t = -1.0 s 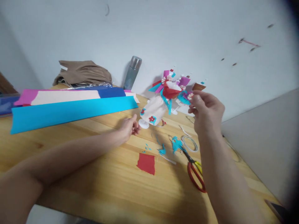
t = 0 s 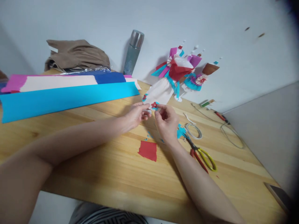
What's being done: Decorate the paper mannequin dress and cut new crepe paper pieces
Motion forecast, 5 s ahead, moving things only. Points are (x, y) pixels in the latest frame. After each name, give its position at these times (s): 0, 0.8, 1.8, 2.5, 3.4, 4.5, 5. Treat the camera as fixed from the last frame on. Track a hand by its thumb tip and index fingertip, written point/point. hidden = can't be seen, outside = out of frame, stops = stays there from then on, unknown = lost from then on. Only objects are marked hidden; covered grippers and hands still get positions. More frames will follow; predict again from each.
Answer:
right hand: (157, 112)/(155, 108) (157, 112)/(156, 110) (153, 110)/(155, 112) (155, 109)/(154, 108) (159, 106)/(157, 110) (159, 108)/(158, 110) (156, 110)/(156, 113)

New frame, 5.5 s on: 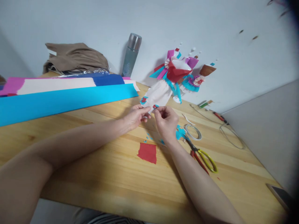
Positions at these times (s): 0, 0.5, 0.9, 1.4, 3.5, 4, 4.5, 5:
mini mannequin in red and white paper dress: (165, 86) (165, 86) (164, 87) (164, 88) (163, 89) (161, 88) stops
left hand: (153, 108)/(150, 108) (153, 108)/(151, 108) (152, 108)/(150, 108) (157, 109)/(153, 108) (141, 117)/(138, 119) (138, 117)/(133, 121) (133, 118)/(133, 122) (130, 113)/(134, 118)

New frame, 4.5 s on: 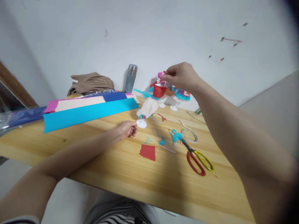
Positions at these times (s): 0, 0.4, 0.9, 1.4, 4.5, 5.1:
mini mannequin in red and white paper dress: (153, 102) (153, 101) (156, 97) (155, 99) (154, 101) (155, 103)
left hand: (136, 125)/(136, 127) (133, 121)/(136, 124) (142, 116)/(141, 116) (141, 109)/(143, 113) (150, 86)/(148, 92) (166, 87)/(169, 77)
right hand: (164, 78)/(165, 81) (162, 76)/(169, 80) (170, 70)/(171, 76) (165, 73)/(165, 78) (164, 76)/(166, 82) (162, 74)/(167, 78)

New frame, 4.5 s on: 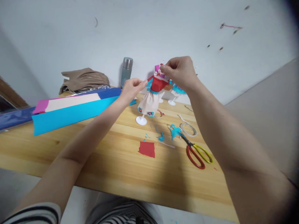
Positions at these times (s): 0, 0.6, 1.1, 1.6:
left hand: (147, 80)/(145, 86) (164, 80)/(167, 69) (167, 75)/(171, 70) (166, 69)/(165, 65)
right hand: (162, 68)/(164, 74) (159, 66)/(165, 71) (176, 80)/(177, 85) (158, 107)/(159, 110)

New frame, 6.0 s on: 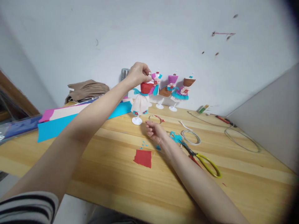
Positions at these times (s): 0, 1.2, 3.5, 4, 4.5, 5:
scissors with red and yellow handles: (195, 156) (195, 156) (195, 156) (193, 155) (213, 154) (222, 159)
red crepe paper square: (143, 158) (143, 158) (144, 156) (145, 152) (146, 149) (147, 145)
turquoise crepe paper scraps: (174, 138) (174, 138) (157, 140) stops
left hand: (149, 81)/(150, 76) (145, 83)/(153, 77) (141, 158)/(139, 158) unknown
right hand: (145, 123)/(148, 122) (150, 120)/(153, 118) (170, 148)/(158, 134) (194, 160)/(191, 156) (215, 163)/(208, 148) (209, 160)/(205, 149)

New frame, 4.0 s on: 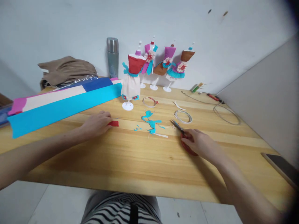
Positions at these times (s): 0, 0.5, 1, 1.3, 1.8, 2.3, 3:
scissors with red and yellow handles: (185, 134) (203, 131) (211, 135) stops
red crepe paper square: (139, 136) (140, 133) (141, 129) (146, 127) (148, 130) (145, 134) (145, 133)
turquoise crepe paper scraps: (151, 122) (151, 122) (151, 122) (152, 121) (152, 120) (145, 119) (147, 121)
thin white strip: (161, 136) (161, 136) (161, 136) (159, 133) (162, 136) (156, 135) (155, 134)
right hand: (184, 138)/(182, 134) (204, 138)/(198, 126) (198, 136)/(195, 127) (162, 131)/(164, 118) (161, 122)/(158, 109) (144, 121)/(141, 108) (154, 136)/(151, 114)

